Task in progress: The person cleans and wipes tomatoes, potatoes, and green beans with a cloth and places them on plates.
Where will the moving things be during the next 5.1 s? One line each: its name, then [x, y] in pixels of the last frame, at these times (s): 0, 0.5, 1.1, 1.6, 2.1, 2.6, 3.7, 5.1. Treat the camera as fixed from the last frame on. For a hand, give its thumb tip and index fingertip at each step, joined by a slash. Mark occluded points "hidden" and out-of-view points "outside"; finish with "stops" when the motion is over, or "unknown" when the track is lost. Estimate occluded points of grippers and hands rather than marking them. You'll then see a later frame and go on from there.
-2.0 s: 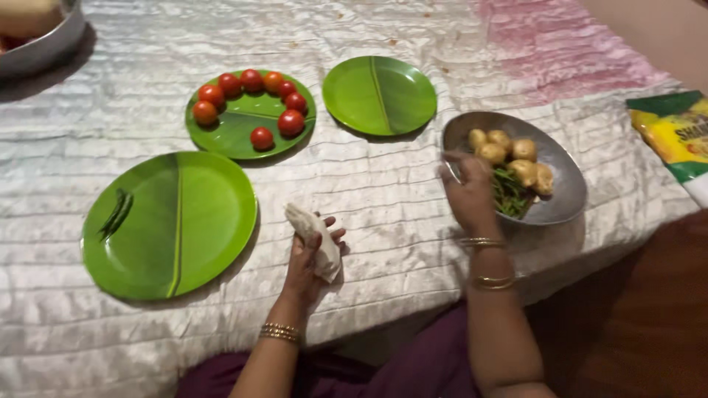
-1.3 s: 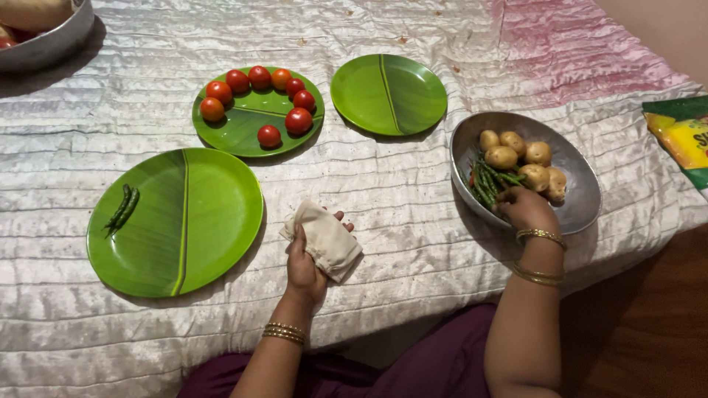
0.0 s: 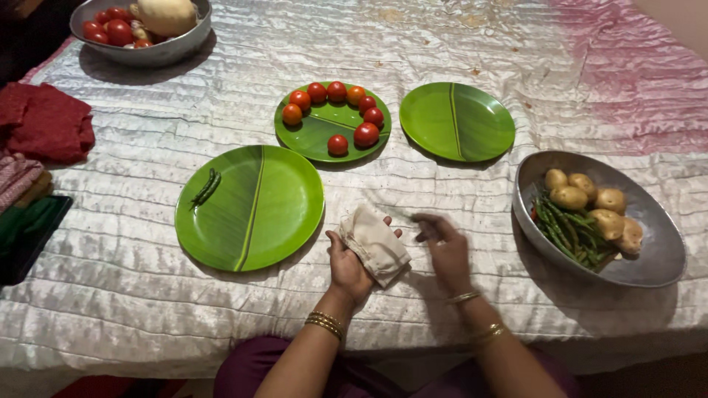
white wiping cloth: [375, 242] [368, 250] [414, 268] [409, 266] hidden hidden [379, 229] [373, 234]
long green chili: [394, 210] [378, 238] [464, 219] [436, 220] [420, 210] [421, 215] [376, 223] [369, 231]
left hand: [324, 230]/[368, 212] [335, 226]/[380, 216] [411, 267]/[415, 235] [417, 279]/[411, 235] [432, 292]/[423, 253] [404, 269]/[373, 226] [358, 236]/[379, 219] [375, 238]/[378, 229]
right hand: [419, 224]/[414, 215] [383, 249]/[383, 246] [489, 222]/[483, 218] [471, 223]/[468, 221] [450, 217]/[446, 215] [448, 218]/[444, 216] [405, 230]/[403, 230] [380, 265]/[385, 256]

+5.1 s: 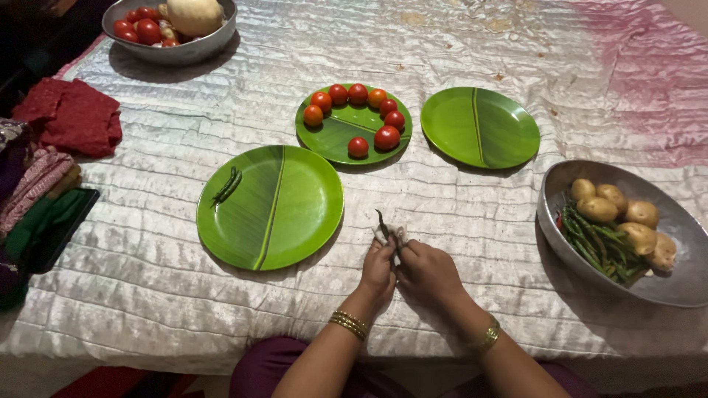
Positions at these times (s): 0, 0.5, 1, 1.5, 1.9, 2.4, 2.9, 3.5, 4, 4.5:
white wiping cloth: [391, 237] [391, 247] [415, 250] [418, 271] [420, 268] [418, 270] [398, 249] [400, 259] [398, 251] [395, 251]
long green chili: [386, 233] [400, 282] [432, 310] [418, 275] [432, 243] [487, 207] [397, 230] [399, 224] [396, 229] [394, 243]
left hand: [392, 241]/[395, 232] [391, 241]/[393, 232] [392, 231]/[420, 238] [420, 247]/[429, 258] [426, 249]/[431, 261] [423, 248]/[426, 264] [385, 230]/[406, 228] [399, 238]/[410, 236] [394, 238]/[403, 239] [392, 235]/[397, 250]
right hand: [397, 268]/[403, 260] [414, 303]/[412, 294] [441, 285]/[446, 282] [428, 248]/[430, 243] [439, 238]/[440, 236] [526, 211]/[524, 209] [408, 259]/[409, 251] [403, 272]/[401, 253] [409, 281]/[405, 272] [411, 301]/[401, 293]

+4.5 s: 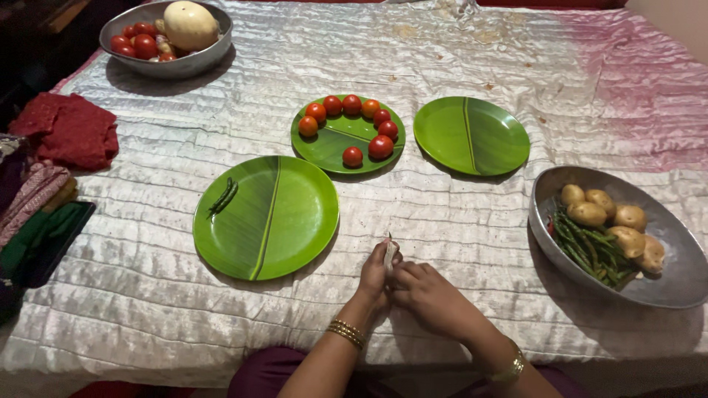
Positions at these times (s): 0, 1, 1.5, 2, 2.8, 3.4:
white wiping cloth: [391, 256] [400, 269] [411, 286] [412, 277] stops
long green chili: [389, 249] [391, 300] [404, 296] [417, 252] [430, 238] [432, 240]
left hand: [387, 241]/[392, 256] [390, 237]/[420, 251] [418, 254]/[426, 258] [421, 250]/[419, 263] [419, 250]/[421, 264] [417, 254]/[420, 266]
right hand: [407, 306]/[397, 299] [415, 296]/[417, 287] [424, 255]/[425, 251] [429, 245]/[427, 240] [450, 221]/[449, 222] [447, 224]/[441, 228]

